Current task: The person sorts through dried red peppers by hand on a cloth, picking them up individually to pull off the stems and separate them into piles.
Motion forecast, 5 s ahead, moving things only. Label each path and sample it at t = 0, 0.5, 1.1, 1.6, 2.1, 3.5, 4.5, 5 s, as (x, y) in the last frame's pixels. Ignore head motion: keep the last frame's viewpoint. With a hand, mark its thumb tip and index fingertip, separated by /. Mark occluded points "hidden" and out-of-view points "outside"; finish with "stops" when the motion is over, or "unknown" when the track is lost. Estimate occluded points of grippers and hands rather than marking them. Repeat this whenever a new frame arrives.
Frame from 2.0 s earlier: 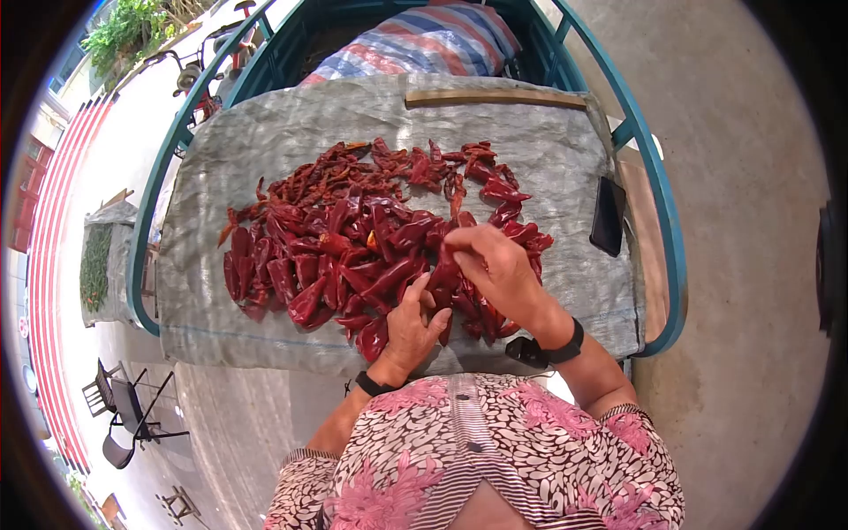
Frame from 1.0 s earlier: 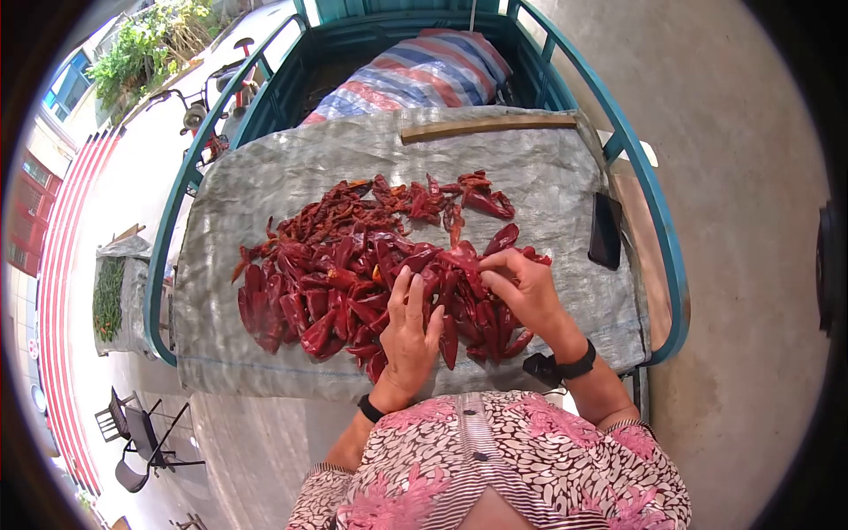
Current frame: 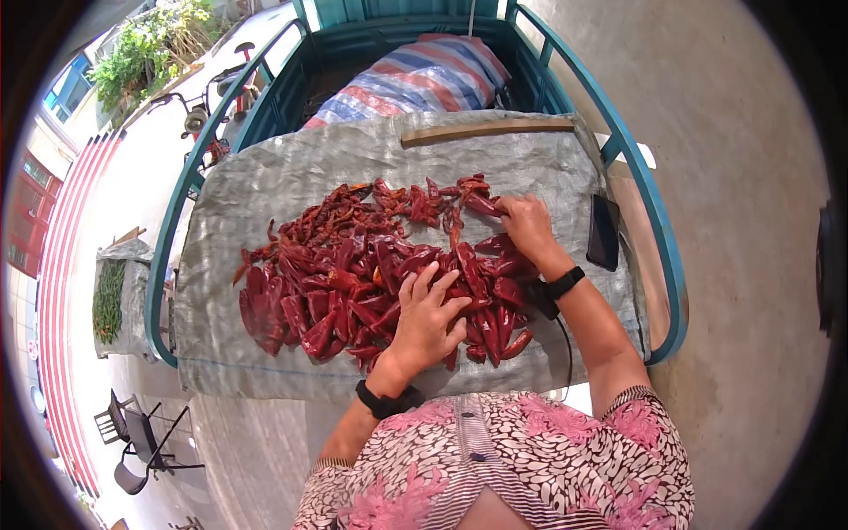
left hand: (453, 318)/(469, 293) (441, 303)/(459, 285) (423, 289)/(442, 266) (477, 311)/(488, 279) (462, 300)/(469, 266) (449, 270)/(461, 263) (474, 287)/(477, 257) (476, 290)/(482, 264)
right hand: (504, 219)/(499, 206) (480, 330)/(474, 317) (506, 239)/(511, 228) (492, 300)/(487, 288) (525, 269)/(517, 259) (517, 302)/(524, 282) (530, 295)/(533, 278) (533, 302)/(536, 290)

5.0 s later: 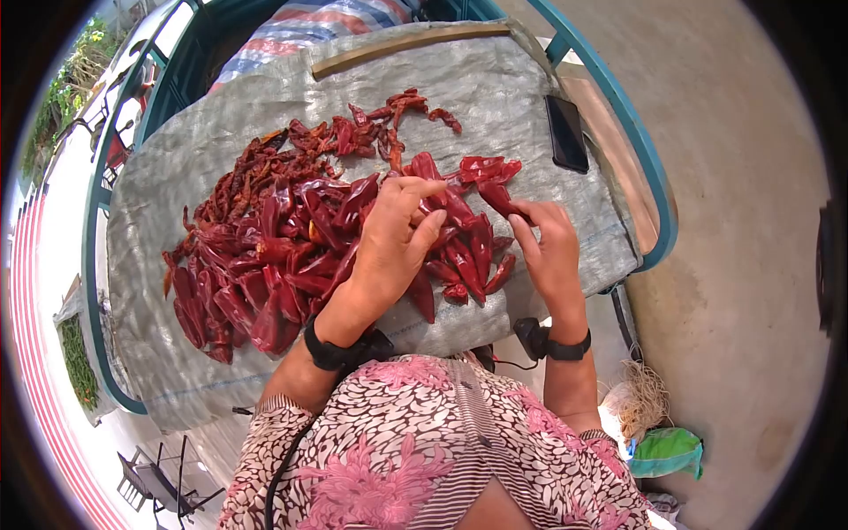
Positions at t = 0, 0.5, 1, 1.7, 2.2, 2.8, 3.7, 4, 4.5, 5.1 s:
crinkled bright red pepper: (485, 170) (485, 170) (485, 171) (486, 172) (496, 165) (506, 157) stops
long dark red dried pepper: hidden hidden hidden hidden hidden (481, 228) (495, 251) (500, 204) (484, 204) (484, 204)
left hand: (443, 218)/(443, 183) (432, 210)/(444, 195) (426, 216)/(436, 204) (431, 217)/(435, 211) (419, 211)/(425, 203) (448, 208)/(449, 193) (481, 230)/(479, 204) (457, 217)/(461, 198) (474, 241)/(479, 224) (447, 221)/(451, 209)
right hand: (512, 220)/(513, 205) (503, 223)/(506, 218) (492, 176)/(492, 163) (504, 194)/(505, 185) (483, 170)/(475, 156) (487, 242)/(488, 234) (493, 244)/(498, 216) (512, 232)/(515, 209) (495, 250)/(493, 243) (502, 258)/(517, 245)

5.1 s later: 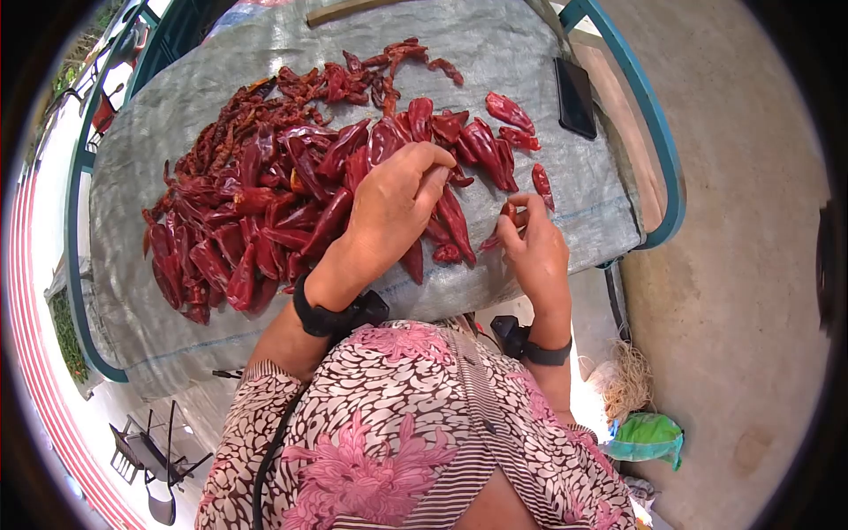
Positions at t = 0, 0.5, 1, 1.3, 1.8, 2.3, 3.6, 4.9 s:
left hand: (442, 171)/(448, 158) (441, 215)/(457, 207) (440, 223)/(457, 216) (440, 228)/(453, 224) (441, 225)/(455, 221) (452, 221)/(472, 211) (398, 184)/(406, 142) (434, 171)/(439, 157)
right hand: (500, 217)/(517, 206) (504, 167)/(516, 147) (457, 183)/(463, 171) (454, 176)/(459, 164) (505, 172)/(511, 162) (496, 189)/(497, 178) (440, 182)/(437, 151) (494, 191)/(502, 161)

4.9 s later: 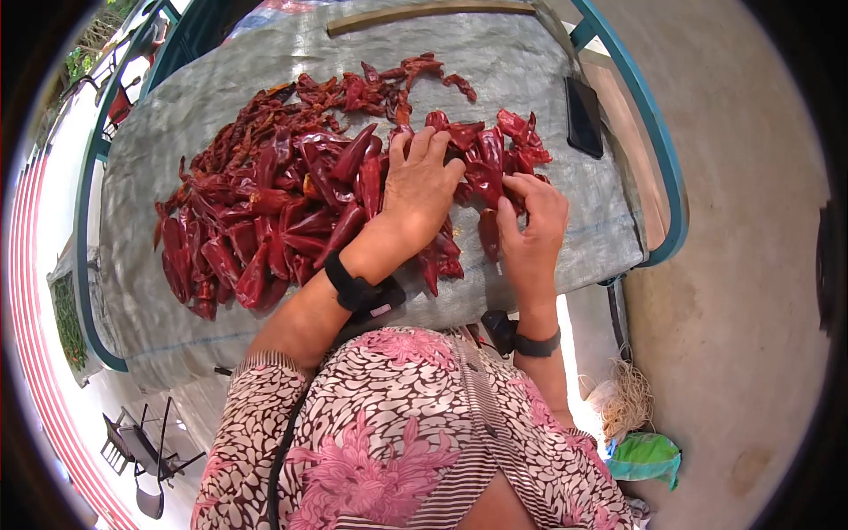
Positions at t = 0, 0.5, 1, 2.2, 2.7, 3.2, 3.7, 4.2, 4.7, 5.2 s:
left hand: (445, 183)/(451, 169) (406, 177)/(417, 139) (409, 180)/(426, 146) (392, 153)/(410, 130) (400, 145)/(421, 123) (421, 144)/(428, 130) (412, 168)/(418, 148) (419, 157)/(423, 142) (428, 169)/(424, 153) (406, 125)/(411, 115)
right hand: (503, 205)/(511, 176) (515, 160)/(521, 141) (451, 204)/(461, 170) (426, 177)/(437, 145) (472, 174)/(485, 142) (483, 162)/(505, 130) (474, 174)/(490, 140) (476, 165)/(484, 150) (476, 167)/(489, 142) (485, 165)/(500, 141)

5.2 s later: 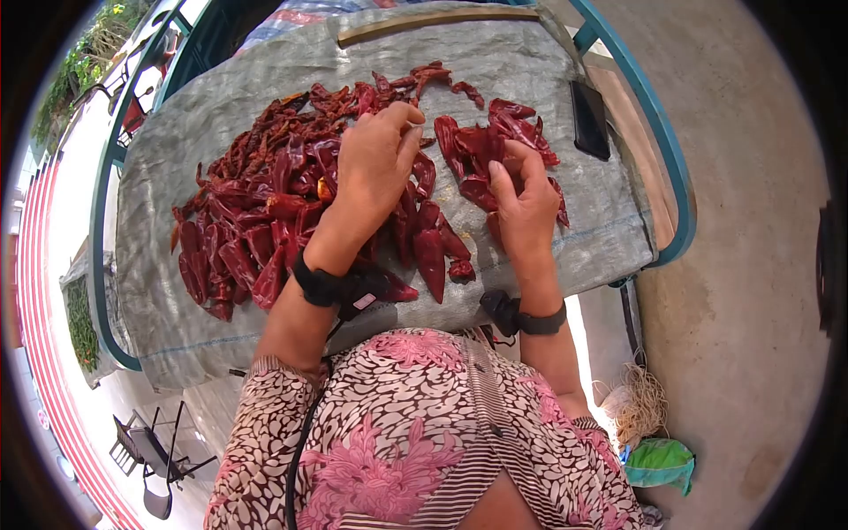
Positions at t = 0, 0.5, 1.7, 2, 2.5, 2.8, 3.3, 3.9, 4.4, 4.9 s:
large pointed red pepper: (429, 261) (429, 261) (442, 219) (485, 167) hidden hidden hidden hidden hidden hidden
glossy dried red pepper: hidden hidden hidden hidden hidden (415, 225) (446, 207) hidden hidden hidden
left hand: (416, 131)/(421, 121) (425, 160)/(432, 153) (438, 206)/(427, 207) (430, 215)/(427, 201) (425, 186)/(419, 173) (410, 188)/(407, 171) (431, 192)/(425, 182) (422, 239)/(413, 226) (403, 170)/(407, 157) (411, 176)/(421, 171)
right hand: (492, 167)/(507, 144) (467, 178)/(482, 148) (437, 227)/(449, 216) (494, 178)/(508, 163) (453, 215)/(457, 189) (487, 195)/(495, 172) (436, 218)/(445, 192) (478, 198)/(490, 169) (456, 204)/(461, 176) (460, 198)/(473, 165)

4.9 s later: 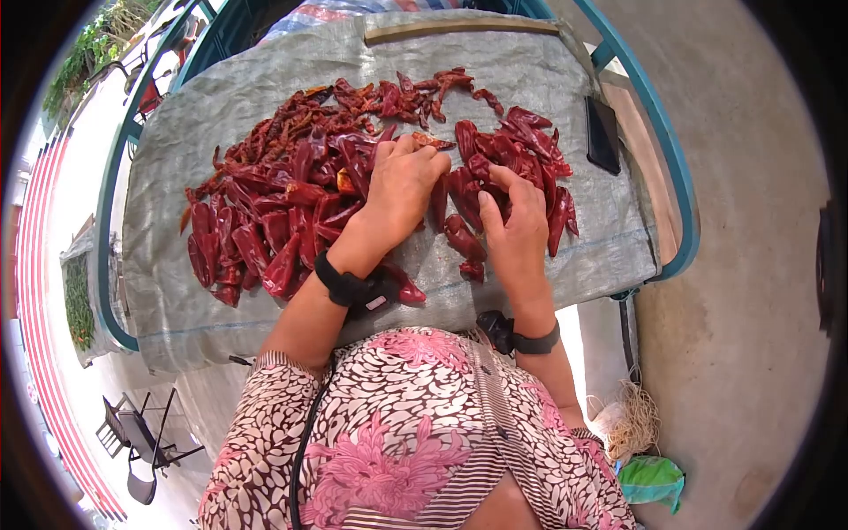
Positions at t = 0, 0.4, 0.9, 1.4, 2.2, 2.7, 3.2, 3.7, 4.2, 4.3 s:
narrow dark red pepper: (439, 201) (450, 182) (458, 174) hidden hidden hidden hidden hidden hidden hidden
blunt dried red pepper: hidden hidden hidden (411, 147) (470, 143) (466, 133) (466, 133) hidden hidden hidden
thin bright red pepper: hidden hidden hidden hidden hidden (450, 155) (463, 166) hidden hidden hidden
left hand: (432, 175)/(442, 171) (427, 165)/(436, 155) (408, 150)/(409, 130) (396, 159)/(396, 128) (422, 184)/(409, 169) (434, 173)/(432, 160) (419, 191)/(420, 169) (398, 169)/(397, 157) (450, 190)/(447, 178) (437, 181)/(435, 168)
right hand: (480, 199)/(494, 169) (462, 208)/(466, 187) (458, 194)/(472, 163) (468, 190)/(479, 159) (486, 165)/(513, 136) (454, 187)/(471, 154) (464, 181)/(475, 164) (451, 197)/(458, 160) (446, 201)/(452, 171) (457, 194)/(464, 169)

